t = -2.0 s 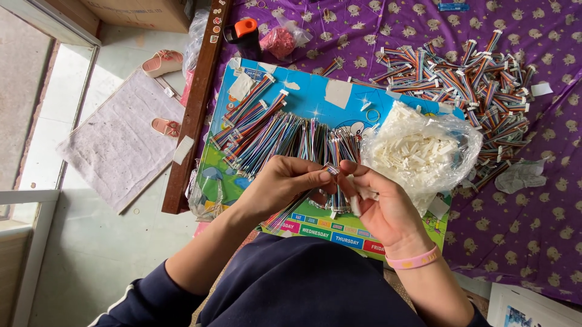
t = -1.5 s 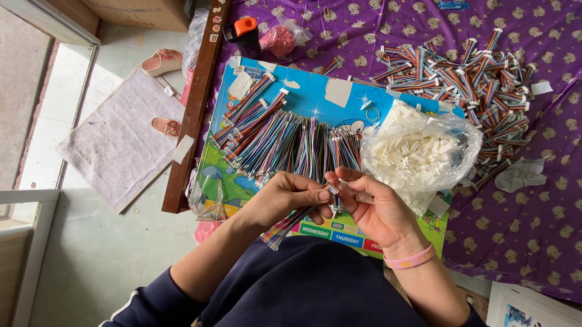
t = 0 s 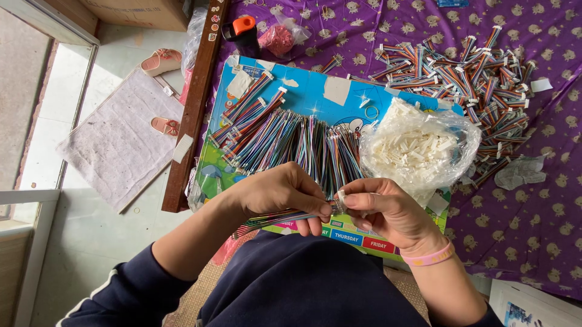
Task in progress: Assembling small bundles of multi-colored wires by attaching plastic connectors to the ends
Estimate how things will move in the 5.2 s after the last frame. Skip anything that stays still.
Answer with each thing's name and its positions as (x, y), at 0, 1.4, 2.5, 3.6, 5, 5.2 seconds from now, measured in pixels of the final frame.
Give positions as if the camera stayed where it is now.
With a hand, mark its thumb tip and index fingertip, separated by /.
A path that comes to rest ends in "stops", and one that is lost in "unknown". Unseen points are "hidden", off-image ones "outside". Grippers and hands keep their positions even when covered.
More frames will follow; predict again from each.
multi-colored wire bundle: (286, 215) (286, 212) (298, 192) (262, 113) stops
multi-colored wire bundle: hidden hidden hidden (347, 173) (324, 196) (320, 208)
white plastic connector: (341, 196) (342, 197) (343, 186) (294, 103) stops
left hand: (330, 217)/(330, 219) (334, 210)/(330, 217) (333, 189)/(327, 203) (343, 179)/(340, 187) (353, 151)/(352, 158) (359, 177)/(354, 186)
right hand: (349, 202)/(338, 195) (344, 200)/(339, 195) (342, 191)/(340, 186) (376, 190)/(370, 191) (370, 168)/(364, 181) (363, 157)/(354, 164)

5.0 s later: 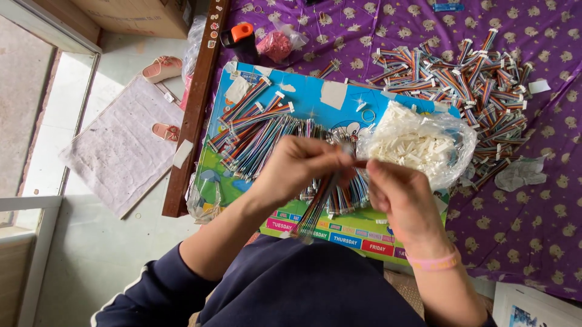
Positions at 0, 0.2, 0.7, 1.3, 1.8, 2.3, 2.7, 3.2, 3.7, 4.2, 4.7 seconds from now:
multi-colored wire bundle: (320, 198) (316, 209) (314, 215) (304, 216) (289, 217) (284, 207) (283, 202) (286, 201) (289, 207) (289, 209) (286, 205)
white plastic connector: hidden hidden hidden hidden (346, 201) (341, 196) (339, 193) (340, 196) (344, 203) (343, 197) (334, 196)
left hand: (348, 154)/(347, 160) (354, 179)/(350, 187) (357, 182)/(355, 193) (346, 205)/(345, 214) (335, 214)/(334, 218) (331, 208)/(330, 213) (328, 202)/(327, 208) (331, 205)/(330, 209) (333, 210)/(332, 214) (334, 206)/(331, 214) (329, 206)/(327, 215)
right hand: (366, 170)/(360, 183) (359, 159)/(350, 166) (353, 158)/(345, 162) (354, 192)/(345, 181) (357, 207)/(345, 196) (354, 201)/(342, 191) (348, 197)/(340, 189) (346, 201)/(341, 195) (349, 206)/(343, 201) (348, 198)/(343, 194) (334, 200)/(334, 196)

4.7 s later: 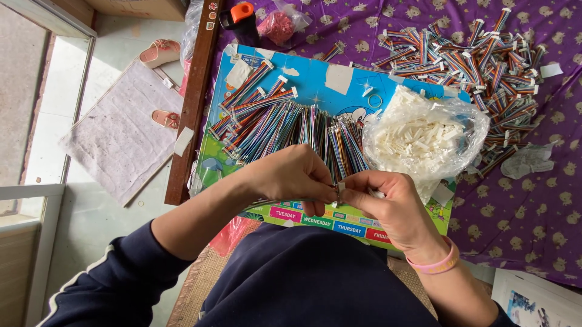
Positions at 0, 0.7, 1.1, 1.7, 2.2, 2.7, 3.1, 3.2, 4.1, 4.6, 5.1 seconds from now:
multi-colored wire bundle: (291, 197) (303, 181) (302, 178) (315, 181) (257, 113) (255, 105) stops
multi-colored wire bundle: hidden hidden hidden hidden (347, 167) (348, 134) (355, 125) (338, 134) (317, 196) (306, 200) (301, 208)
white plastic connector: (342, 188) (351, 172) (348, 168) (353, 174) (284, 80) stops
white plastic connector: hidden hidden hidden hidden hidden hidden hidden hidden hidden (352, 168) (346, 179)
left hand: (334, 197)/(331, 206) (343, 178)/(335, 194) (338, 175)/(329, 192) (334, 166)/(328, 175) (296, 105)/(294, 90) (349, 162)/(345, 168) (351, 165)/(349, 179) (346, 141)/(347, 154) (359, 170)/(357, 180) (344, 188)/(347, 196) (343, 202)/(344, 208)
right hand: (339, 190)/(339, 186) (350, 175)/(350, 170) (345, 173)/(346, 169) (354, 175)/(351, 170) (345, 200)/(356, 203) (356, 174)/(347, 188) (343, 187)/(346, 193) (338, 194)/(341, 200) (366, 146)/(351, 148) (359, 170)/(350, 158) (350, 184)/(332, 169)

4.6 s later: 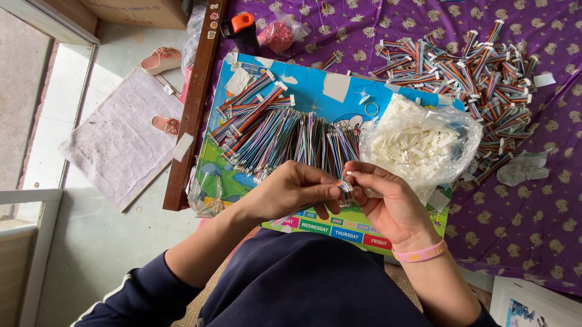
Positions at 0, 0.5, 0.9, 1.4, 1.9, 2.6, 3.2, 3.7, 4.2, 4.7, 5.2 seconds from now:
multi-colored wire bundle: (305, 205) (299, 213) (290, 208) (285, 199) (285, 199) (285, 205) (285, 201) (292, 193) (296, 189) stops
white plastic connector: (350, 174) (341, 183) (336, 186) (340, 189) (340, 189) (341, 187) (335, 196) (339, 188) (342, 180) stops
left hand: (342, 193)/(344, 201) (340, 207)/(341, 212) (330, 204)/(331, 206) (329, 202)/(330, 207) (330, 203)/(332, 206) (332, 201)/(331, 208) (325, 206)/(320, 217) (331, 197)/(328, 211) (332, 185)/(323, 201) (329, 185)/(321, 198) (329, 183)/(319, 193)
right hand: (357, 176)/(348, 164) (347, 189)/(330, 174) (347, 195)/(334, 185) (348, 192)/(338, 189) (346, 193)/(338, 185) (343, 192)/(341, 186) (331, 205)/(331, 198) (337, 195)/(337, 187) (341, 185)/(339, 180) stops

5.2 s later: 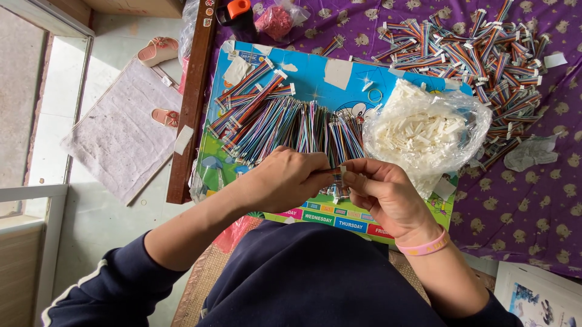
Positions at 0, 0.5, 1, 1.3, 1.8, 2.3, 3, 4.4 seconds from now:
multi-colored wire bundle: (297, 179) (296, 182) (299, 179) (301, 174) (294, 165) (246, 94) stops
multi-colored wire bundle: hidden hidden hidden hidden hidden (342, 160) (355, 120) (322, 197)
white plastic connector: (343, 171) (343, 170) (342, 169) (345, 166) (309, 117) (272, 65) stops
left hand: (330, 175)/(321, 185) (331, 176)/(318, 183) (334, 176)/(329, 189) (331, 172)/(325, 183) (321, 154)/(318, 159) (317, 134)/(316, 137) (354, 163)/(356, 172) (362, 172)/(357, 184)
right hand: (345, 177)/(339, 170) (344, 177)/(340, 170) (342, 174)/(340, 169) (343, 170)/(342, 165) (346, 168)/(344, 170) (334, 192)/(346, 203) (351, 176)/(350, 193) (361, 139)/(356, 157)

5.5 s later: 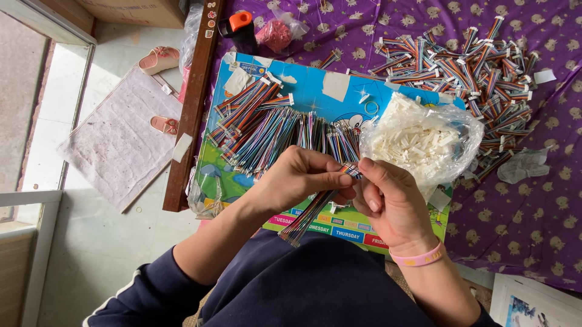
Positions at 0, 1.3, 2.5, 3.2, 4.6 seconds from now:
multi-colored wire bundle: (316, 205) (304, 204) (286, 195) (284, 199) (293, 183)
left hand: (354, 183)/(351, 192) (340, 194)/(340, 201) (330, 194)/(331, 197) (329, 198)/(328, 201) (330, 181)/(325, 197)
right hand: (366, 160)/(363, 188) (356, 174)/(348, 164) (355, 186)/(344, 178) (350, 186)/(343, 181) (338, 178)/(338, 174)

